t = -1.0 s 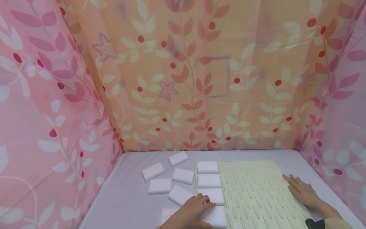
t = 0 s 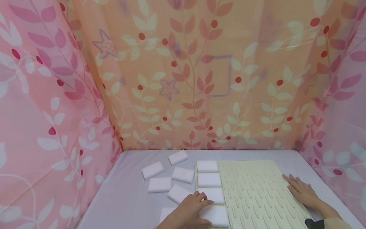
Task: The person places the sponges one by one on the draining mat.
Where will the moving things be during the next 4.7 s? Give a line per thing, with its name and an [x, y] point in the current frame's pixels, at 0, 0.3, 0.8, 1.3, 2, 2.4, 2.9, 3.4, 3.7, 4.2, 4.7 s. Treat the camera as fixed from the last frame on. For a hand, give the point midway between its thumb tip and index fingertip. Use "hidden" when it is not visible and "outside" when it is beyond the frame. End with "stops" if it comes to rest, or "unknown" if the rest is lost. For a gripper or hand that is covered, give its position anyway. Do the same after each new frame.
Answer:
white rectangular sponge: [170, 215] [170, 215] [170, 215] [170, 215] [174, 216] [173, 215] [173, 211] [173, 210] [177, 203] [186, 196] [195, 193]
left hand: [212, 216] [204, 212] [188, 209] [177, 216] [172, 220] [170, 217] [170, 214] [170, 212] [174, 206] [183, 199] [193, 195]

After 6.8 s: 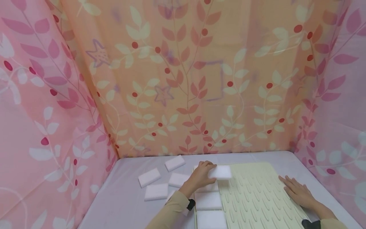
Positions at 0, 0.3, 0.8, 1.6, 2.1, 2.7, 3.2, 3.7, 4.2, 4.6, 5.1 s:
white rectangular sponge: [220, 172] [223, 170] [226, 168] stops
left hand: [216, 173] [219, 171] [223, 170] [224, 170] [224, 172] [226, 169] [221, 169] [217, 172] [208, 175] [201, 179] [192, 187]

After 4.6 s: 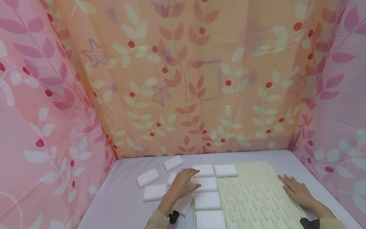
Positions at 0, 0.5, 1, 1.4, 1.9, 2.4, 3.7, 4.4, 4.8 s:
white rectangular sponge: [181, 204] [181, 204] [181, 204] [180, 203] [179, 202] [178, 194] [183, 181] [201, 180] [210, 177]
left hand: [199, 179] [190, 187] [183, 197] [181, 203] [180, 204] [178, 195] [183, 182] [200, 180] [209, 178]

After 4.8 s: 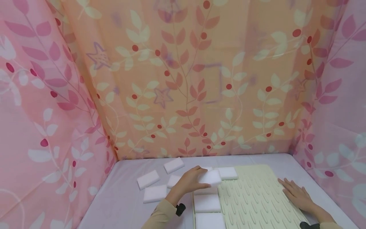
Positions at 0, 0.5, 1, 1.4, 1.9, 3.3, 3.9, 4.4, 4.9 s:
white rectangular sponge: [210, 178] [220, 178] [229, 177] [232, 181] [231, 184] stops
left hand: [209, 180] [219, 179] [229, 180] [232, 183] [230, 186] [214, 176] [198, 175] [184, 180] [178, 183]

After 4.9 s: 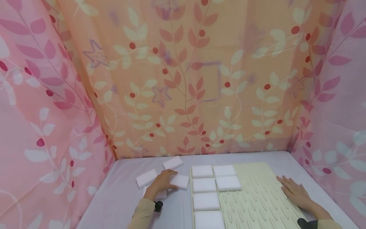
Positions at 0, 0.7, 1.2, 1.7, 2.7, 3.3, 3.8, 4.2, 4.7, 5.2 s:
white rectangular sponge: [178, 181] [175, 176] [178, 174] [186, 175] [203, 181] [216, 185] [227, 190] [232, 193] [234, 196] [235, 198]
left hand: [177, 182] [172, 178] [175, 176] [183, 177] [200, 182] [213, 187] [224, 193] [228, 196] [229, 198] [230, 200]

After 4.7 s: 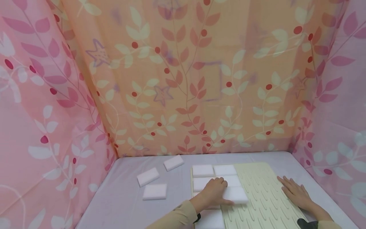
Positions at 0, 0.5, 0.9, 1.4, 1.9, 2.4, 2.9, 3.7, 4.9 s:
left hand: [229, 198] [231, 199] [231, 199] [230, 198] [221, 191] [208, 188] [193, 186] [173, 188] [159, 193]

